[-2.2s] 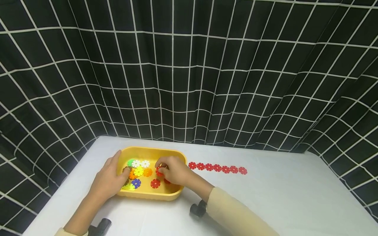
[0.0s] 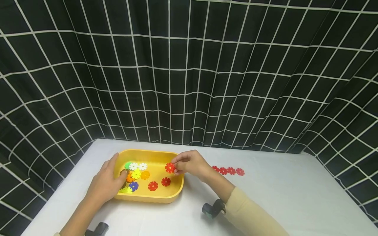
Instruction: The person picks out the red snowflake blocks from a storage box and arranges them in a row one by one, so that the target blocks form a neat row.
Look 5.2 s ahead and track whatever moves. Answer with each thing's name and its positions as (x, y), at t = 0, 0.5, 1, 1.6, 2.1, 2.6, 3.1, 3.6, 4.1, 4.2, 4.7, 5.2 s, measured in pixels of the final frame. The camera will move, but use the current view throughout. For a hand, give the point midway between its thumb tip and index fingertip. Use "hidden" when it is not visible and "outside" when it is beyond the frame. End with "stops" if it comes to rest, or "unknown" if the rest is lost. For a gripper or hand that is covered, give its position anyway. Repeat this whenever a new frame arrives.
red snowflake block: (171, 168) (174, 171) (171, 183) (167, 180) (163, 172) (170, 169) (180, 168) (190, 168) (201, 169) (204, 169) (218, 169) (233, 169)
right hand: (177, 166) (182, 164) (177, 168) (172, 182) (169, 170) (177, 166) (186, 166) (196, 166) (208, 166) (210, 167) (224, 167) (239, 166)

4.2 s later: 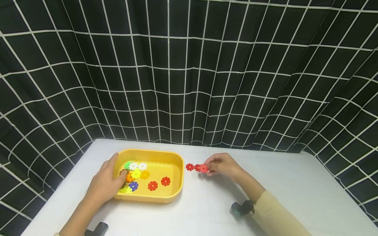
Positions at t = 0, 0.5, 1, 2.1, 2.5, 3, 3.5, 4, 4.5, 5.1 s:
red snowflake block: (204, 168) (218, 168) (232, 169) (249, 173) stops
red snowflake block: (152, 186) (152, 186) (152, 186) (152, 186) (152, 186) (152, 186) (155, 185) (163, 191) (159, 190) (159, 190)
right hand: (210, 166) (224, 166) (239, 166) (257, 170) (244, 168) (179, 170) (160, 182) (164, 189) stops

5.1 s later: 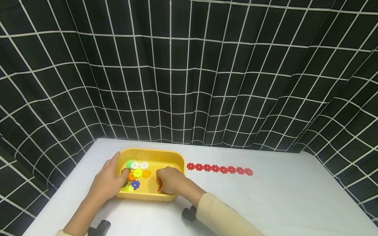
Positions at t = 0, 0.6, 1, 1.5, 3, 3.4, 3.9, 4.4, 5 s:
red snowflake block: hidden (160, 182) (154, 180) (154, 174) (169, 167) (176, 166) (185, 167) (194, 167) (213, 169)
right hand: (165, 189) (162, 184) (158, 178) (161, 172) (176, 165) (183, 163) (191, 164) (201, 165) (219, 167)

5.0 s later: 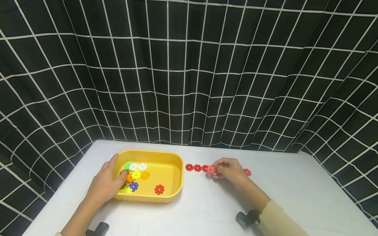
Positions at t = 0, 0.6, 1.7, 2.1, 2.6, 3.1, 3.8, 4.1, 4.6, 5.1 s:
red snowflake block: (211, 170) (228, 169) (257, 173) stops
right hand: (218, 167) (235, 167) (265, 170) (265, 172) (248, 169) (191, 164) (163, 190) (163, 192) (162, 186) (161, 181)

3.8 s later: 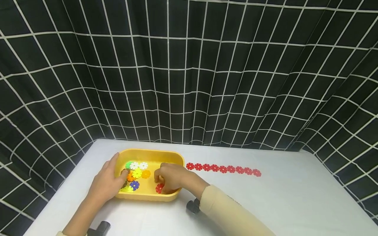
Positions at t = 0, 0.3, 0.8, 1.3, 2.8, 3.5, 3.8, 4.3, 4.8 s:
red snowflake block: (160, 188) (160, 189) (160, 186) (159, 182) (180, 172) (193, 172) (198, 171) (214, 172) (237, 172)
right hand: (164, 189) (164, 191) (162, 185) (162, 180) (184, 170) (198, 169) (203, 170) (219, 169) (242, 170)

